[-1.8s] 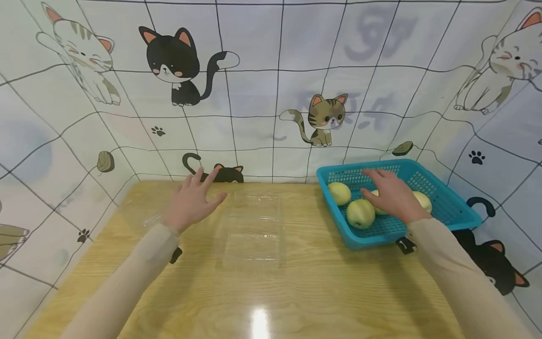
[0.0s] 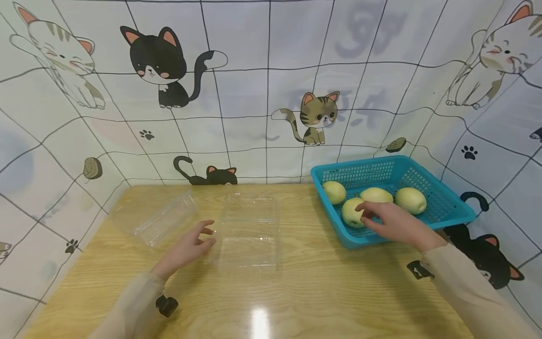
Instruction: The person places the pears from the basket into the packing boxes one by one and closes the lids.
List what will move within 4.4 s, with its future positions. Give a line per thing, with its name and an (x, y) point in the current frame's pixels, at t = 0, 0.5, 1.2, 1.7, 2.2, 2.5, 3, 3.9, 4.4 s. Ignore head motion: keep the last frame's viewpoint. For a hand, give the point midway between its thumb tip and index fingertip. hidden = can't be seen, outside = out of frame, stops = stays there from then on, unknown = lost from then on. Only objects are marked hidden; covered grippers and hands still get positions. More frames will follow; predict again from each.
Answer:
right hand: (362, 217) (365, 222) (363, 221) (362, 213) (360, 204) stops

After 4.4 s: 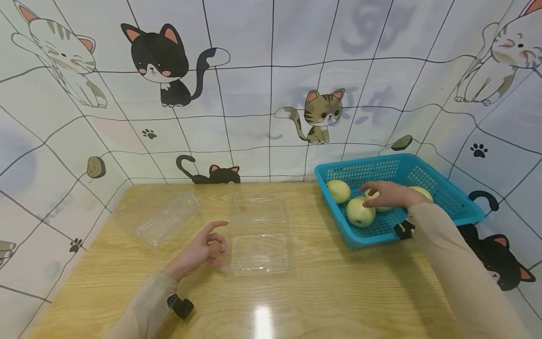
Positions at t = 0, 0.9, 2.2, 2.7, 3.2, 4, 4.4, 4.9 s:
yellow pear: (361, 212) (361, 211) (364, 204) (365, 200) (365, 195) (358, 185) (354, 183) (347, 182)
right hand: (365, 199) (360, 202) (360, 200) (360, 196) (360, 191) (353, 183) (351, 180) (345, 179)

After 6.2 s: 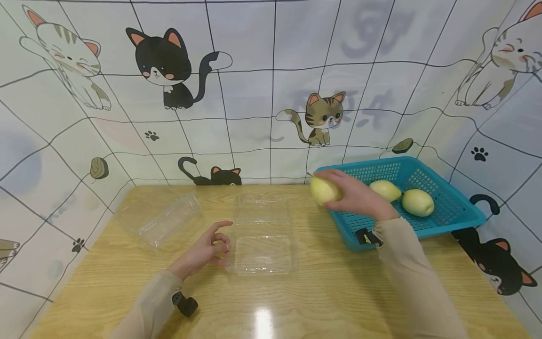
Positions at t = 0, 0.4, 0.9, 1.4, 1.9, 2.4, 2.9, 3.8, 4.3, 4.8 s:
yellow pear: (326, 189) (321, 194) (312, 202) (302, 209) (296, 215) (289, 220) (278, 230) (267, 244) (260, 245) (257, 246)
clear plastic clamshell box: (263, 234) (262, 235) (263, 235) (263, 234) (263, 234) (265, 233) (267, 232) (272, 231) stops
left hand: (234, 235) (234, 234) (234, 235) (233, 235) (234, 235) (237, 233) (239, 232) (244, 231) stops
right hand: (323, 190) (317, 194) (308, 204) (299, 211) (293, 214) (286, 217) (275, 227) (263, 237) (257, 238) (255, 239)

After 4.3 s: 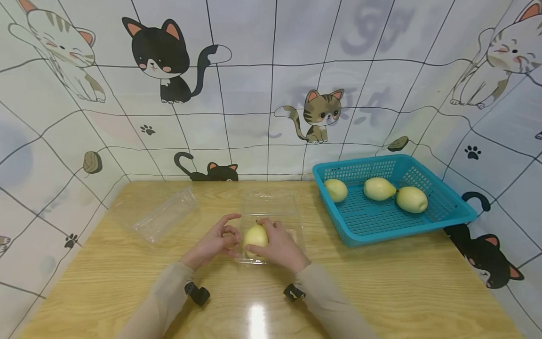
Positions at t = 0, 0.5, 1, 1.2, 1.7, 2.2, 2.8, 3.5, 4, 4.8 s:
right hand: (254, 235) (253, 235) (264, 235) (270, 237) (280, 238) (288, 238) (297, 240) (306, 242) (318, 241) (336, 235)

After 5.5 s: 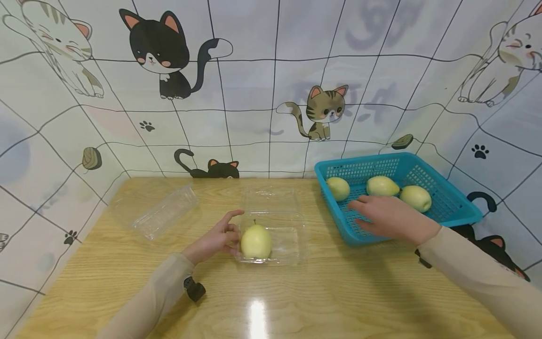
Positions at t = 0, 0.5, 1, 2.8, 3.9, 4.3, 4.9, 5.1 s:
right hand: (357, 218) (370, 201) (381, 187) (385, 182) (377, 180) stops

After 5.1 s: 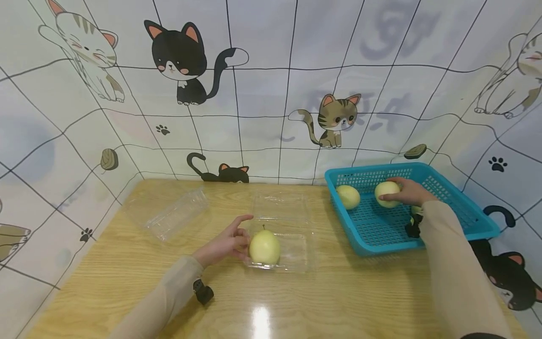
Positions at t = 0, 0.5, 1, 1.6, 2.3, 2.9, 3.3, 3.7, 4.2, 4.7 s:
yellow pear: (388, 194) (387, 193) (385, 189) (377, 187) (373, 188) (363, 190) (356, 192) (346, 198) (332, 209) (321, 221)
right hand: (389, 189) (388, 188) (385, 185) (377, 183) (371, 185) (361, 187) (353, 191) (343, 197) (329, 209) (319, 222)

